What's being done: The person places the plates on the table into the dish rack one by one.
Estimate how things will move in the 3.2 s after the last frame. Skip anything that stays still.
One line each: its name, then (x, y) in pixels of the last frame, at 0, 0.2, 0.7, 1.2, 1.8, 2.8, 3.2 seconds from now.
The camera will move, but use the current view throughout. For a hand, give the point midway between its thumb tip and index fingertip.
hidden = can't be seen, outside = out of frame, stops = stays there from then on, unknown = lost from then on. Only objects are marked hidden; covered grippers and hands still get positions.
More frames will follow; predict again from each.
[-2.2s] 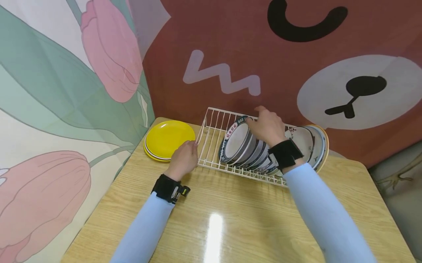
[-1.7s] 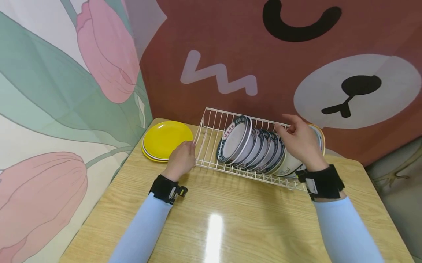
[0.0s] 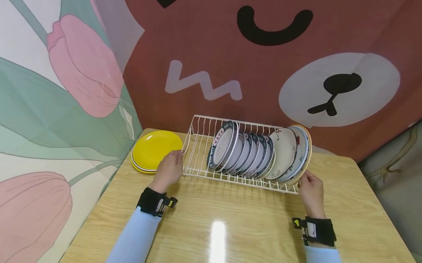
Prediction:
yellow plate: (157, 150) (157, 150) (157, 150) (157, 150) (154, 152) (155, 135) (190, 137)
left hand: (184, 152) (185, 152) (183, 150) (140, 157) (134, 166) (132, 139) (163, 137)

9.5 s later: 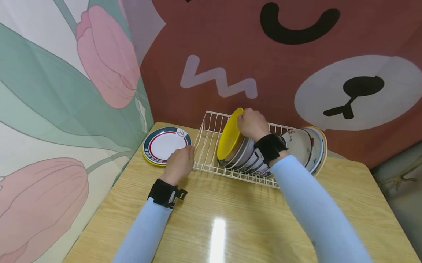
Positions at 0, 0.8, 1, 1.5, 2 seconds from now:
yellow plate: (230, 134) (223, 142) stops
right hand: (242, 117) (236, 126) stops

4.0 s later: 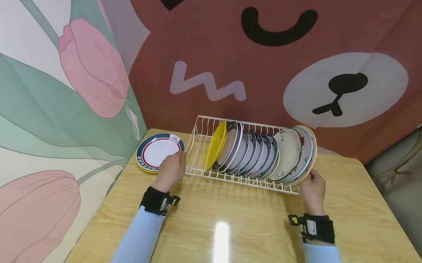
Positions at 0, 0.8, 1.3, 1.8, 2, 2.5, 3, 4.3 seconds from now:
left hand: (187, 156) (187, 156) (188, 156) (173, 148) (156, 152) (143, 166) (141, 165) unknown

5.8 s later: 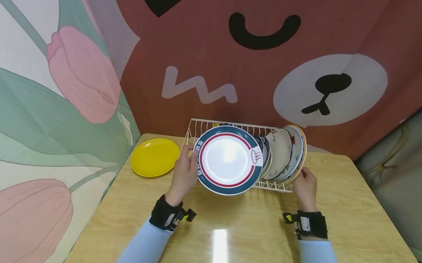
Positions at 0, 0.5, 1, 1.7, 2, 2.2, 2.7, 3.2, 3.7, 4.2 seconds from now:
teal-rimmed plate with red ring: (228, 160) (227, 159) (229, 161) (235, 166) (236, 166) (238, 165) (245, 162) (251, 159) (243, 142) hidden
left hand: (200, 150) (198, 149) (199, 150) (206, 154) (206, 154) (198, 152) (181, 152) (183, 162) (183, 162) unknown
right hand: (299, 165) (321, 160) (284, 157) (266, 161) (269, 160) (271, 160) (277, 159) (283, 157) (274, 135) unknown

